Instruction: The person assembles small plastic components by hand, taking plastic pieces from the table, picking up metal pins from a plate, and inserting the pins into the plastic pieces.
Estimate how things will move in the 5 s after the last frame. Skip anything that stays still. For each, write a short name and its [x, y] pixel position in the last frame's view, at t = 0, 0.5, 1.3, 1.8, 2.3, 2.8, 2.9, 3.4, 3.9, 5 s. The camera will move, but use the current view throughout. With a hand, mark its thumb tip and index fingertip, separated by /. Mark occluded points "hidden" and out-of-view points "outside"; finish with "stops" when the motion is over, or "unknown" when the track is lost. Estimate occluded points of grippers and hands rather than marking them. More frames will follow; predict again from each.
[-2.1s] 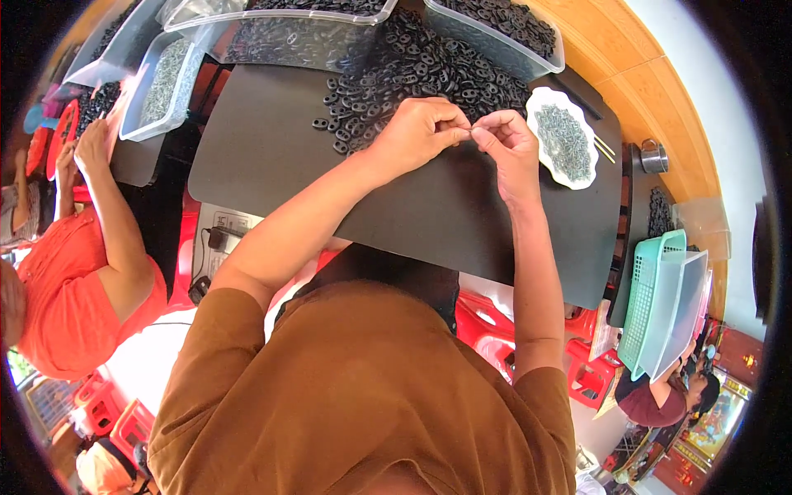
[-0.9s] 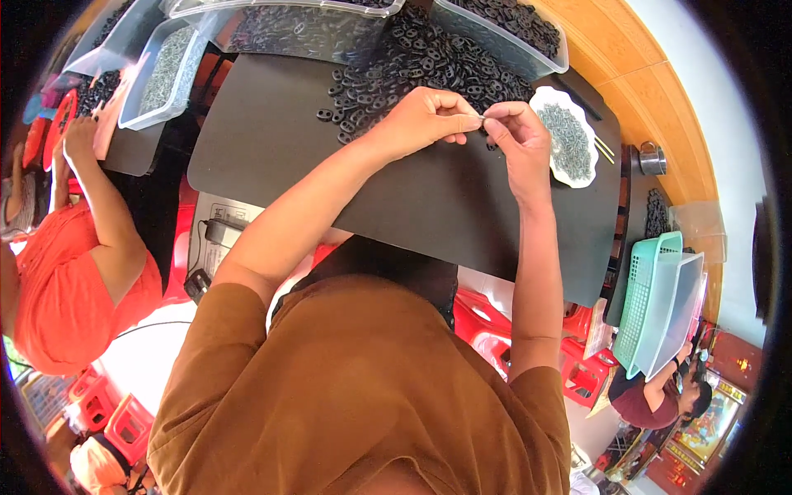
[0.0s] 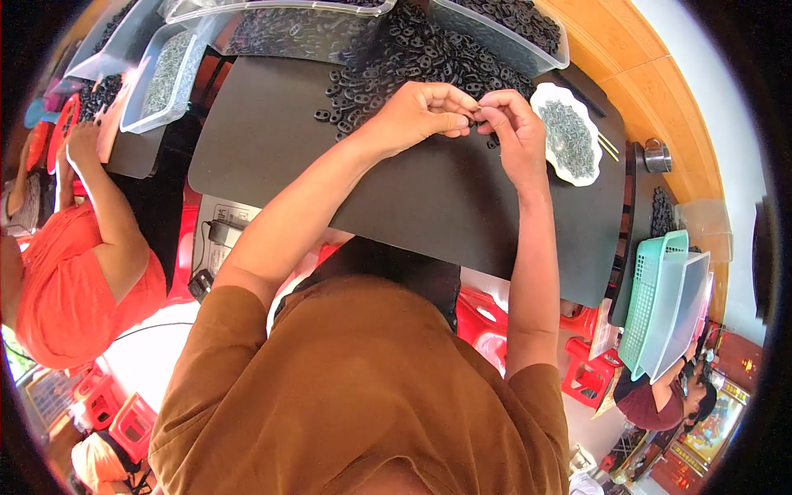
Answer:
small metal pin: [475, 113] [472, 118] [470, 120] [473, 115] [470, 116] [491, 122] [495, 123] [515, 130] [531, 126] hidden
left hand: [467, 119]/[475, 116] [462, 115]/[466, 104] [460, 120]/[464, 108] [463, 117]/[461, 108] [462, 116]/[460, 107] [454, 110]/[460, 99] [446, 111]/[450, 103] [456, 124]/[461, 122] [491, 129]/[497, 120] [475, 114]/[481, 99]
right hand: [482, 112]/[481, 106] [477, 119]/[474, 113] [475, 124]/[475, 117] [479, 120]/[478, 109] [474, 117]/[471, 118] [500, 113]/[497, 111] [515, 126]/[512, 124] [518, 131]/[514, 126] [534, 129]/[538, 122] [496, 118]/[493, 109]

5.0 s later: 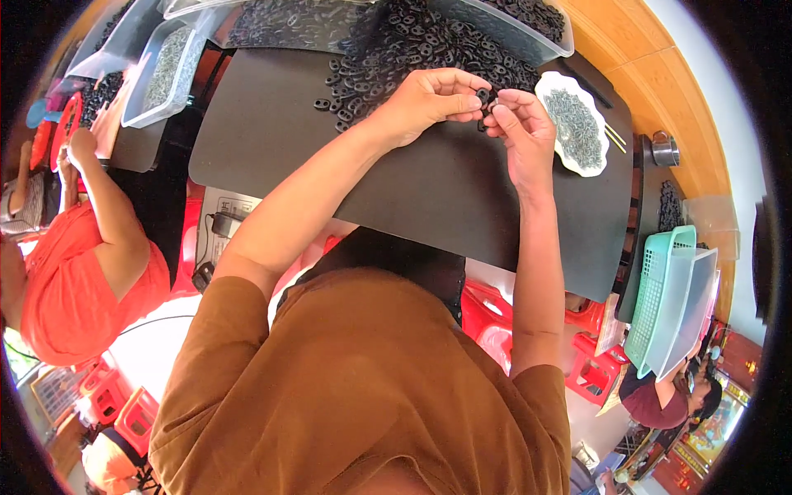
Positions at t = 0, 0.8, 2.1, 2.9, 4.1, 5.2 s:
black oval plastic piece: [484, 99] [481, 108] [456, 98] [459, 100] [459, 123] [456, 131]
left hand: [478, 103]/[484, 87] [477, 111]/[486, 98] [448, 100]/[458, 87] [450, 102]/[458, 90] [449, 123]/[455, 116] [450, 128]/[449, 123]
right hand: [500, 106]/[497, 97] [486, 117]/[489, 111] [477, 117]/[474, 110] [478, 116]/[479, 109] [454, 128]/[465, 119] [459, 135]/[465, 129]

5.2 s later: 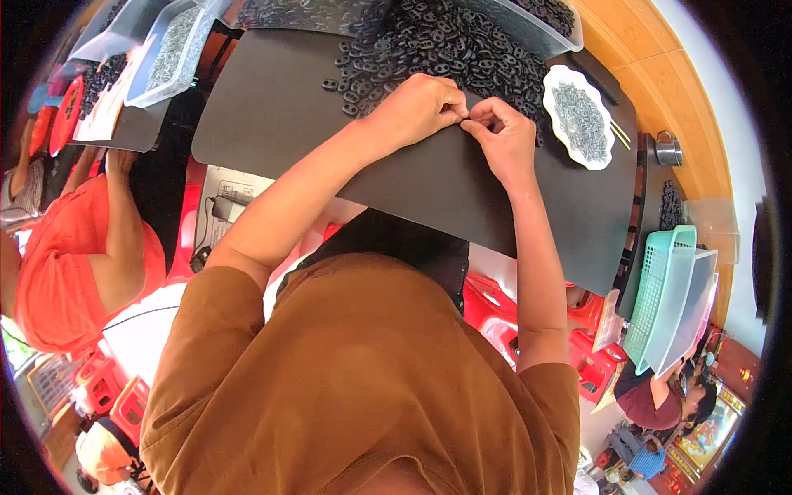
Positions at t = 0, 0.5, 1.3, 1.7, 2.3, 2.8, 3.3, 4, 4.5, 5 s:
left hand: [460, 116]/[459, 111] [461, 123]/[465, 120] [485, 106]/[489, 100] [490, 98]/[490, 94] [481, 91]/[483, 79] [478, 101]/[474, 95] [479, 106]/[481, 96] [476, 84]/[480, 81] [478, 84]/[479, 82] [481, 90]/[480, 87]
right hand: [468, 123]/[474, 117] [558, 14]/[559, 5] [577, 109]/[582, 101] [515, 118]/[514, 110] [486, 112]/[488, 99] [487, 105]/[489, 97] [489, 99]/[487, 99] [495, 91]/[491, 90] stops

